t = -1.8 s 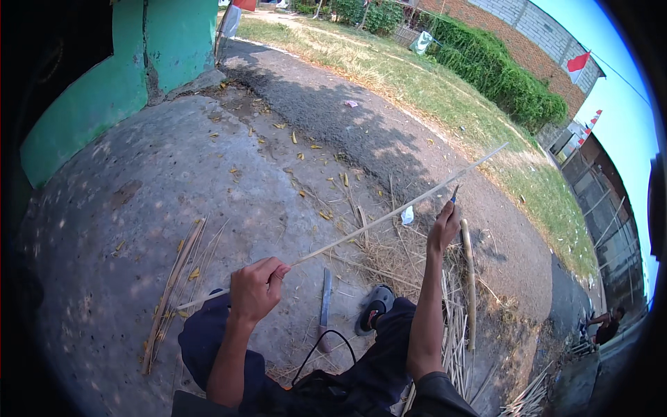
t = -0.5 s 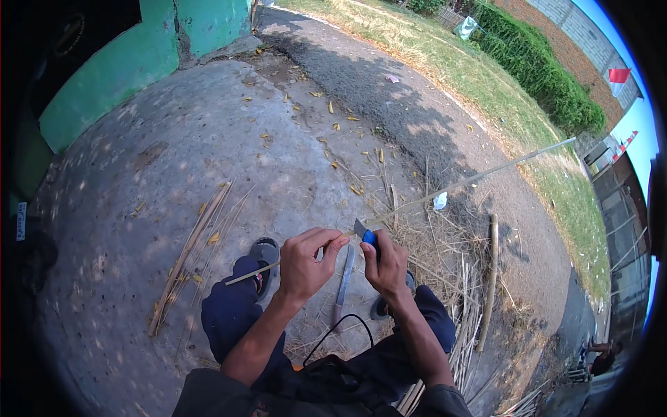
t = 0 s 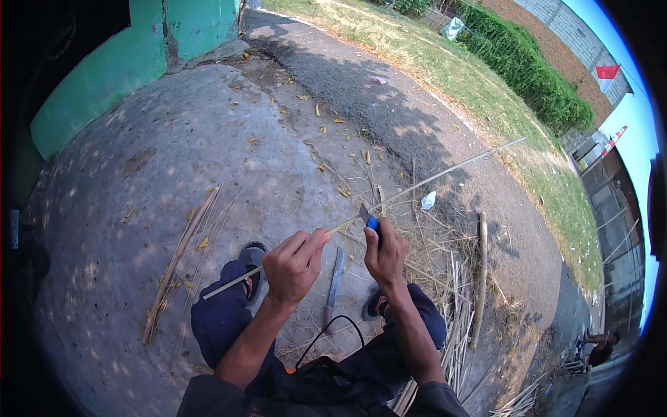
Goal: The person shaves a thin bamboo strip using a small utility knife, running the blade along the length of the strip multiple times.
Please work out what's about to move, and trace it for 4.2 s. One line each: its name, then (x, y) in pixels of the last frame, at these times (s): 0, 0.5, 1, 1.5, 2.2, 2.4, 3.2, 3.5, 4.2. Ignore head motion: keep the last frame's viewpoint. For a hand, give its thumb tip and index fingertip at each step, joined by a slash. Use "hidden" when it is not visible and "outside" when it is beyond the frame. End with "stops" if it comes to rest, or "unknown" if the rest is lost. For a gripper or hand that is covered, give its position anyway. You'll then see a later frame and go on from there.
long thin bamboo strip: (360, 217) (357, 221) (355, 218) (360, 222) (357, 223) (346, 222) (350, 221) (336, 218) (337, 222)
blue utility knife: (372, 223) (471, 196) (367, 229) (357, 233) (408, 209) (410, 202) (440, 202) (419, 197) (362, 220)
left hand: (325, 239)/(324, 235) (307, 242)/(307, 237) (317, 237)/(312, 239) (324, 238)/(319, 238) (317, 242)/(313, 242) (303, 242)/(299, 241) (291, 245)/(285, 245) (302, 240)/(283, 217) (324, 235)/(318, 239)
right hand: (367, 228)/(377, 231) (469, 197)/(459, 208) (364, 234)/(371, 233) (352, 238)/(361, 239) (402, 211)/(407, 217) (412, 203)/(414, 211) (428, 190)/(421, 186) (401, 187)/(396, 190) (358, 225)/(359, 222)

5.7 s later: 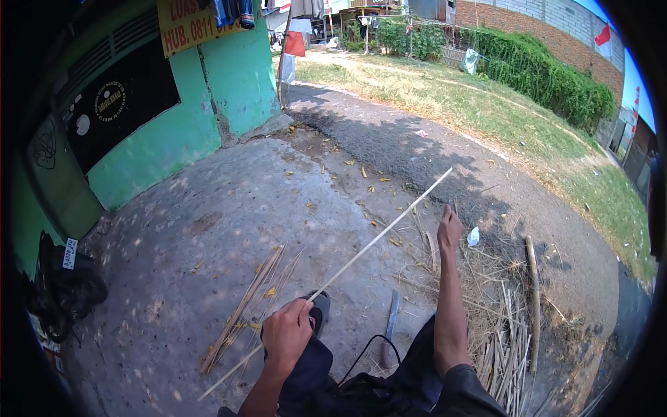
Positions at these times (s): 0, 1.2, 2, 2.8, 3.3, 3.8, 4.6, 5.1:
long thin bamboo strip: (333, 278) (362, 293) (396, 316) (390, 319) (380, 330) (388, 325) (392, 310) (400, 308)
blue utility knife: (452, 212) (467, 337) (435, 318) (422, 299) (418, 306) (425, 313) (404, 320) (391, 333)
left hand: (306, 306)/(303, 309) (318, 346)/(321, 351) (370, 342)/(376, 348) (345, 352)/(354, 358) (347, 364)/(348, 374) (365, 350)/(363, 354) (368, 336)/(369, 343) (372, 338)/(377, 347)
right hand: (446, 207)/(443, 220) (472, 324)/(461, 325) (423, 318)/(419, 310) (399, 307)/(401, 302) (398, 314)/(397, 305) (409, 314)/(409, 309) (400, 323)/(402, 320) (384, 339)/(391, 331)

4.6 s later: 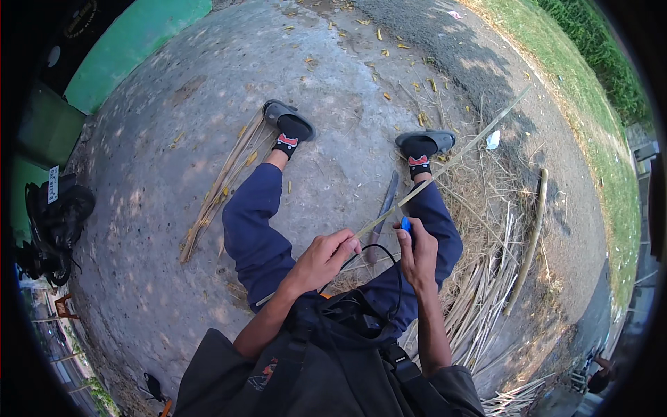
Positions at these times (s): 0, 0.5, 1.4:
blue utility knife: (405, 225) (385, 240) (405, 223)
left hand: (356, 242)/(356, 249) (360, 246)/(365, 259) (352, 246)/(352, 268)
right hand: (400, 229)/(402, 224) (376, 248)/(386, 238) (392, 230)/(402, 225)

